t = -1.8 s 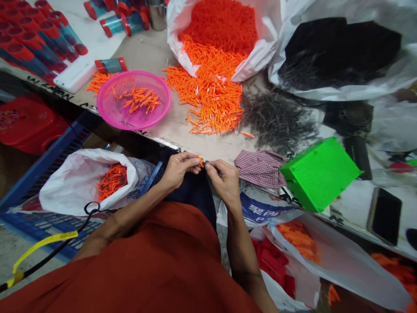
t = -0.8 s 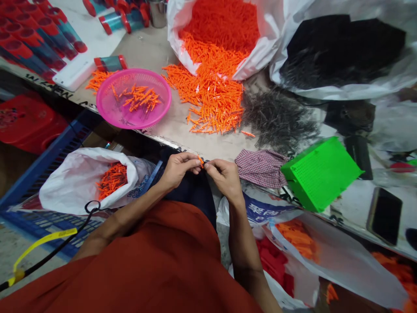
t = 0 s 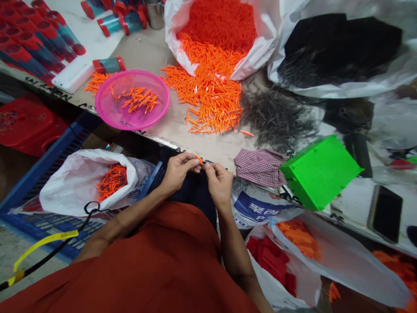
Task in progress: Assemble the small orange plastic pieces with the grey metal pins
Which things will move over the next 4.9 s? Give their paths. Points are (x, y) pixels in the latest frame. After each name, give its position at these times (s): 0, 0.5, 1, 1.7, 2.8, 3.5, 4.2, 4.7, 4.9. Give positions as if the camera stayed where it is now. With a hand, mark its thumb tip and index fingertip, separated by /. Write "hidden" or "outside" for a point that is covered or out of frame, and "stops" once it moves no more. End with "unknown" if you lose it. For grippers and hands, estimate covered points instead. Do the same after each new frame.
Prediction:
left hand: (200, 160)/(199, 160) (200, 161)/(199, 160) (203, 164)/(199, 162) (199, 163)/(196, 162) (197, 162)/(197, 162) (199, 162)/(197, 163) (200, 159)/(197, 157) (205, 157)/(202, 154) (206, 155)/(205, 152)
right hand: (206, 164)/(201, 170) (206, 162)/(203, 170) (206, 162)/(204, 170) (205, 166)/(200, 163) (203, 165)/(200, 166) (202, 163)/(200, 165) (203, 164)/(201, 163) (207, 161)/(205, 161) (208, 160)/(206, 160)

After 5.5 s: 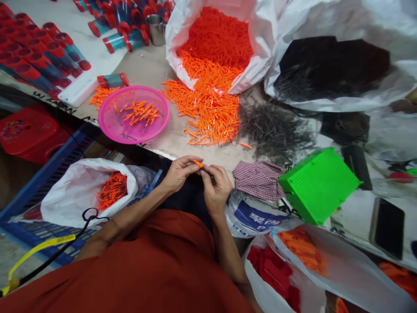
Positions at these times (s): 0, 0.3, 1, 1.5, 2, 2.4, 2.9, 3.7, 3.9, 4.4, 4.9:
small orange plastic piece: (198, 163) (197, 161) (189, 151) (186, 133) hidden hidden hidden hidden hidden hidden hidden
small orange plastic piece: hidden hidden hidden hidden hidden (197, 141) (207, 160) (203, 160) stops
grey metal pin: (203, 168) (201, 167) (216, 162) (217, 158) (217, 159) (219, 158) (214, 154) (210, 162) (209, 162) stops
left hand: (200, 166)/(201, 160) (199, 163)/(199, 159) (190, 150)/(190, 150) (184, 135)/(187, 135) (191, 139)/(192, 142) (197, 144)/(195, 143) (209, 164)/(207, 160) (203, 158)/(202, 158) stops
right hand: (204, 170)/(202, 166) (203, 170)/(200, 166) (215, 162)/(212, 160) (216, 159)/(213, 157) (218, 161)/(214, 156) (219, 160)/(215, 156) (212, 156)/(212, 152) (210, 164)/(209, 162) (208, 163)/(207, 162) stops

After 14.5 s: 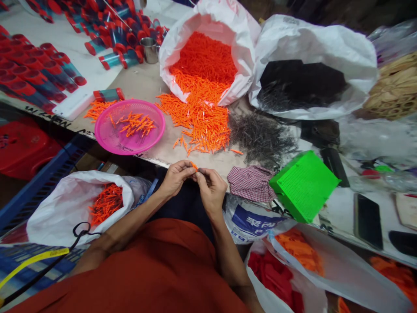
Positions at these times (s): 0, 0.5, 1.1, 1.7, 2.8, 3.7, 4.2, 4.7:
small orange plastic piece: (194, 166) (194, 168) (194, 168) (196, 168) (197, 171) (192, 149) hidden hidden
grey metal pin: (199, 170) (199, 171) (200, 172) (202, 171) (200, 171) (206, 160) stops
left hand: (196, 169)/(194, 168) (198, 171)/(194, 168) (196, 171)/(195, 169) (198, 169)/(195, 169) (196, 169)/(194, 170) (194, 152)/(192, 155) (192, 148)/(192, 148) (192, 145)/(189, 146)
right hand: (198, 173)/(197, 171) (199, 173)/(197, 172) (200, 174)/(197, 173) (201, 173)/(200, 170) (200, 173)/(198, 173) (206, 161)/(203, 162) stops

